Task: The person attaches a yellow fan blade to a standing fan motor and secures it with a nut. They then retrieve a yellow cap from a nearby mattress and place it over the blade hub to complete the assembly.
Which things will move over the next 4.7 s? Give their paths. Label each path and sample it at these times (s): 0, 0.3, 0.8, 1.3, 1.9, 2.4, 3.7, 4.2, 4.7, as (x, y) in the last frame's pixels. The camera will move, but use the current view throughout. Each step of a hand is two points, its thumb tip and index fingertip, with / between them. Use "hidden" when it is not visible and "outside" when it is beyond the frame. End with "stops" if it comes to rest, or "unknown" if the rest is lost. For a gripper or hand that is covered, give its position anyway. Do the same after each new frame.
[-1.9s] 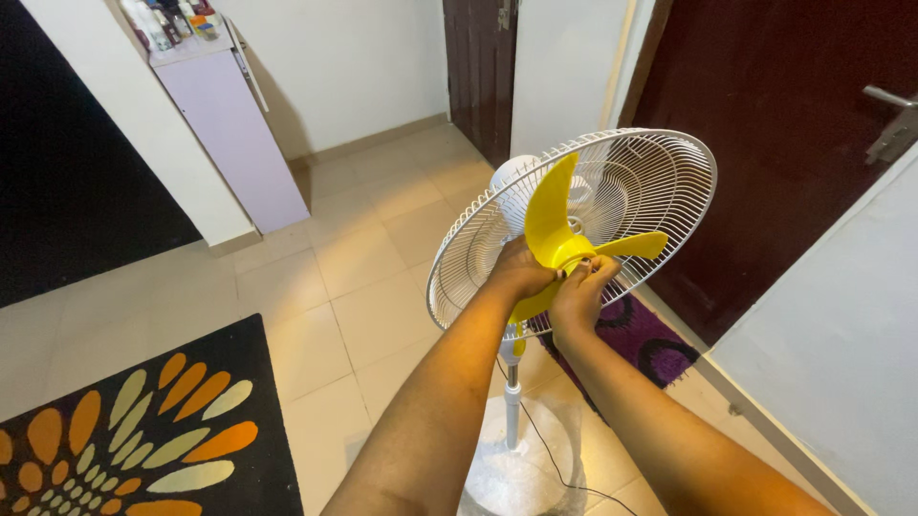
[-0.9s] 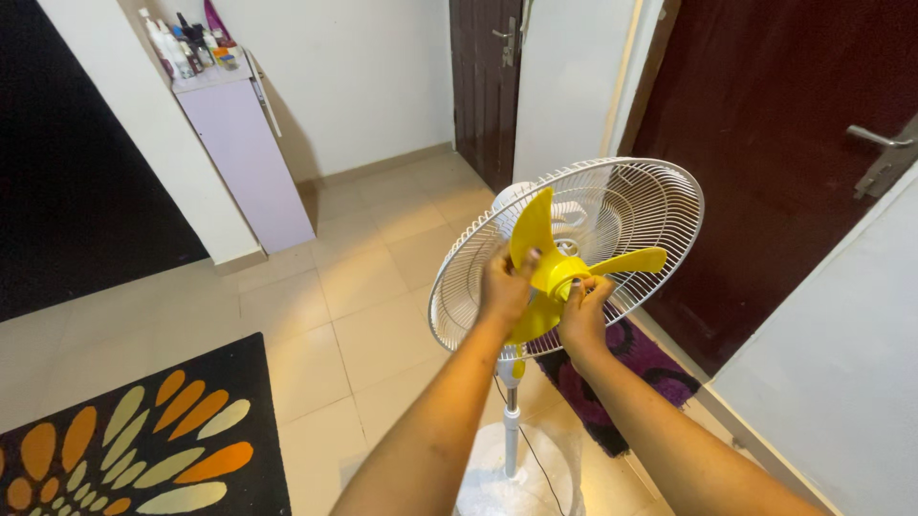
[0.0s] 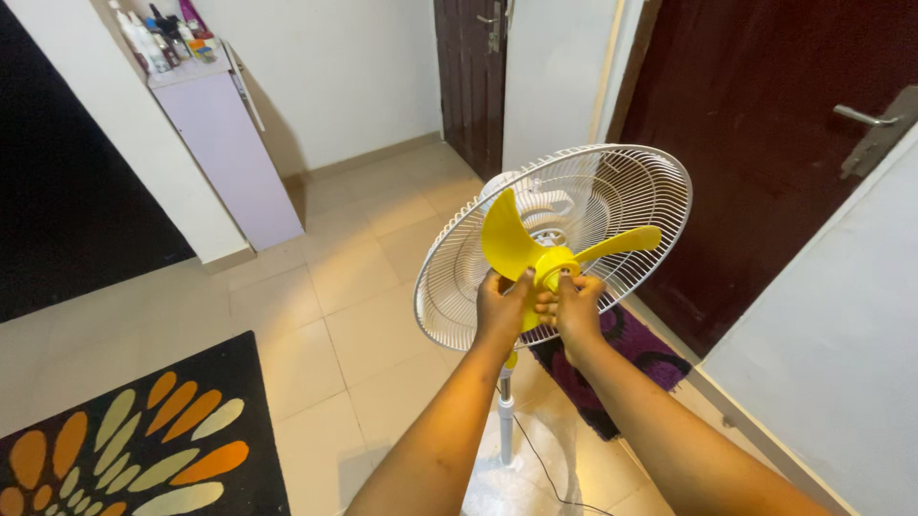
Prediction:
left hand: (528, 268)/(524, 262) (550, 275)/(541, 255) (548, 272)/(541, 261) (546, 269)/(541, 258) (552, 273)/(543, 255) (553, 279)/(544, 266) (550, 268)/(543, 254) (532, 286)/(521, 273) (574, 302)/(577, 310)
right hand: (564, 273)/(571, 283) (575, 270)/(555, 280) (568, 268)/(579, 273) (561, 277)/(589, 260) (561, 287)/(582, 279) (570, 268)/(557, 275) (568, 278)/(573, 284) (578, 285)/(616, 257) (577, 281)/(578, 261)

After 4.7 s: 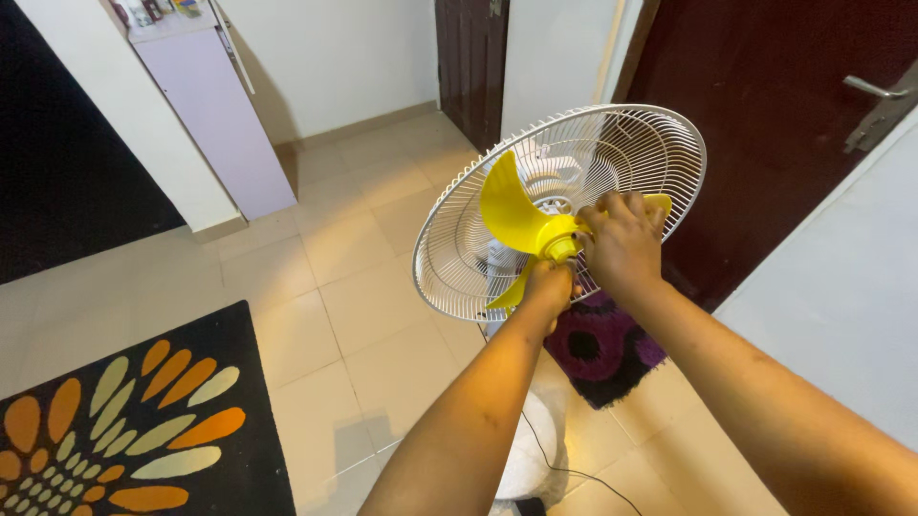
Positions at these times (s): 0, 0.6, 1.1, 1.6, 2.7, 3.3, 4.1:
yellow three-blade fan propeller: (552, 232) (544, 236) (533, 231) (527, 238) (542, 237) (543, 229) (553, 224)
yellow hub cap nut: (561, 249) (550, 254) (536, 248) (525, 255) (547, 257) (546, 248) (562, 242)
white standing fan: (556, 209) (557, 213) (542, 207) (539, 215) (552, 215) (549, 208) (553, 207)
left hand: (574, 262)/(576, 271) (560, 247)/(560, 266) (543, 244)/(517, 251) (518, 245)/(539, 259) (535, 236)/(499, 212) (542, 237)/(531, 224) (553, 238)/(547, 236)
right hand: (579, 238)/(581, 218) (572, 243)/(572, 215) (558, 267)/(571, 228) (557, 262)/(551, 229) (572, 241)/(577, 225) (560, 246)/(539, 244) (568, 236)/(571, 247)

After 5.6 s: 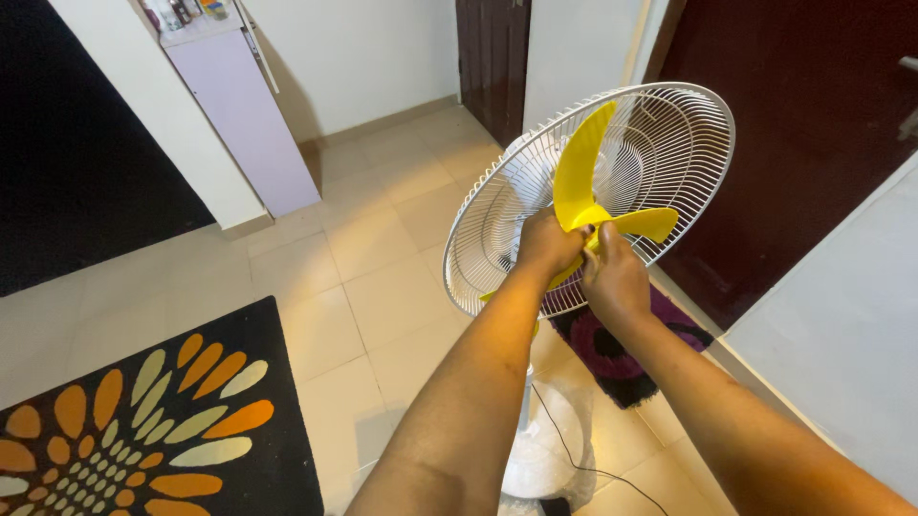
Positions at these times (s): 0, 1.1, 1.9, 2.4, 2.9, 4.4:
yellow three-blade fan propeller: (587, 216) (585, 195) (566, 201) (557, 195) (562, 185) (567, 249)
yellow hub cap nut: (597, 234) (599, 213) (577, 219) (566, 213) (567, 203) (578, 269)
white standing fan: (585, 199) (580, 184) (566, 183) (558, 175) (555, 166) (582, 224)
left hand: (588, 226)/(581, 213) (587, 210)/(585, 194) (564, 217)/(562, 193) (552, 188)/(546, 187) (553, 171)/(548, 171) (527, 245)/(530, 241)
right hand: (588, 253)/(601, 234) (609, 208)/(625, 211) (574, 212)/(592, 217) (563, 202)/(583, 214) (566, 192)/(582, 200) (566, 268)/(606, 249)

